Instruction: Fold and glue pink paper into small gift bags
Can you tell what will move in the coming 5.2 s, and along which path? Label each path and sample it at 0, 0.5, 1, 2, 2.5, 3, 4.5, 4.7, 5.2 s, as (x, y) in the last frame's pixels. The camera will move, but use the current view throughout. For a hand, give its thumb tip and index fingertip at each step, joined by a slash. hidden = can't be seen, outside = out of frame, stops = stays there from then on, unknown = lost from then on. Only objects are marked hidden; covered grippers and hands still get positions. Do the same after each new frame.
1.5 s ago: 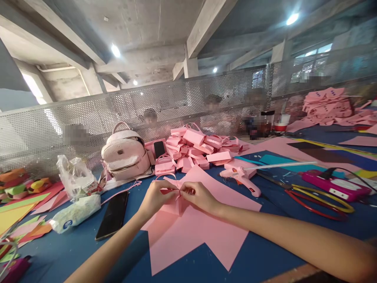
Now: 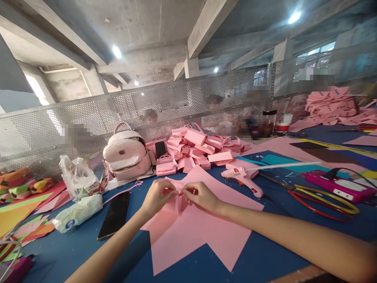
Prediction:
pink paper gift bag with handle: (174, 201) (174, 199) (173, 198) (178, 198) (160, 208) stops
left hand: (176, 190)/(176, 195) (176, 188)/(178, 192) (176, 192)/(174, 197) (176, 194)/(173, 191) (231, 222)/(223, 195) (223, 233)/(232, 235) (162, 226)/(159, 244) (166, 209)/(175, 206) (166, 235)/(163, 250)
right hand: (182, 191)/(181, 198) (183, 203)/(184, 202) (182, 203)/(183, 200) (183, 196)/(181, 200) (194, 194)/(193, 188) (189, 196)/(187, 203) (187, 198)/(203, 213) (175, 204)/(192, 225) (181, 201)/(170, 211)

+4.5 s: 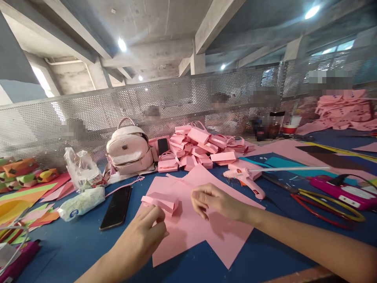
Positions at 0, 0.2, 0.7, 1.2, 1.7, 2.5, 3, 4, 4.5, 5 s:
pink paper gift bag with handle: (161, 203) (161, 203) (161, 203) (160, 201) (165, 196) (169, 193) (162, 185) (147, 182) stops
left hand: (164, 221)/(160, 238) (169, 206)/(177, 204) (167, 230)/(164, 244) (150, 204)/(153, 184) (160, 176)/(162, 176) (161, 167)/(163, 168) (157, 162)/(158, 160) (176, 196)/(180, 197) (178, 194)/(180, 191) (171, 190)/(174, 185)
right hand: (190, 196)/(206, 212) (178, 202)/(194, 223) (183, 198)/(172, 207) (175, 212)/(179, 216) (185, 200)/(194, 201) (205, 168)/(214, 178) unknown

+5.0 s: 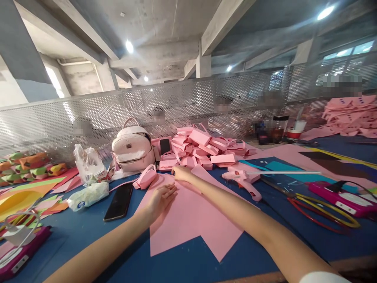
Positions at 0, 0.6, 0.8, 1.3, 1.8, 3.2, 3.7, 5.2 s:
small pink paper strip: (173, 172) (170, 177) (172, 184) (170, 196) (179, 200) (179, 190) (179, 194) (175, 197)
right hand: (170, 178)/(171, 173) (172, 181)/(171, 186) (181, 189)/(181, 193) (198, 190)/(194, 192) (190, 205)/(188, 204) (185, 195)/(183, 198) (185, 200)/(183, 200) (182, 203)/(181, 205)

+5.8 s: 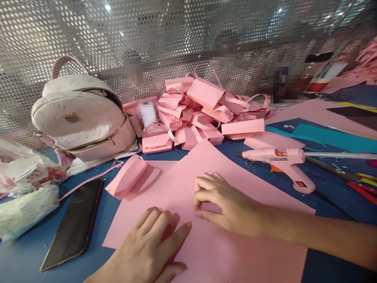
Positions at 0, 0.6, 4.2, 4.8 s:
small pink paper strip: (191, 218) (194, 220) (183, 233) (183, 233)
pink hot glue gun: (281, 160) (281, 160) hidden (219, 213)
left hand: (185, 266)/(190, 225) (183, 263)/(190, 225) (169, 254)/(181, 239) (169, 254)/(181, 239)
right hand: (195, 213)/(200, 215) (201, 207)/(206, 223) unknown

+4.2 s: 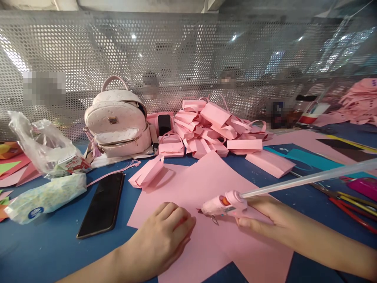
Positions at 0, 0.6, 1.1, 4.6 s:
pink hot glue gun: hidden (227, 206) (229, 207) (258, 180)

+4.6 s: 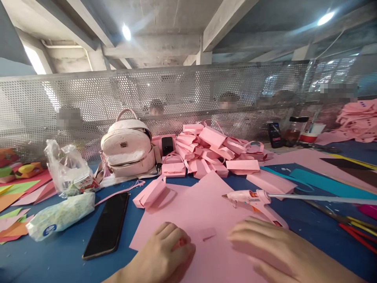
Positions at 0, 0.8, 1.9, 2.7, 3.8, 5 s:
small pink paper strip: (206, 234) (206, 234) (201, 239) (200, 240) (200, 238) hidden
left hand: (188, 250)/(197, 247) (188, 244)/(195, 241) (186, 246)/(196, 241) (184, 248)/(195, 242) (187, 254)/(198, 239) (186, 248)/(196, 243)

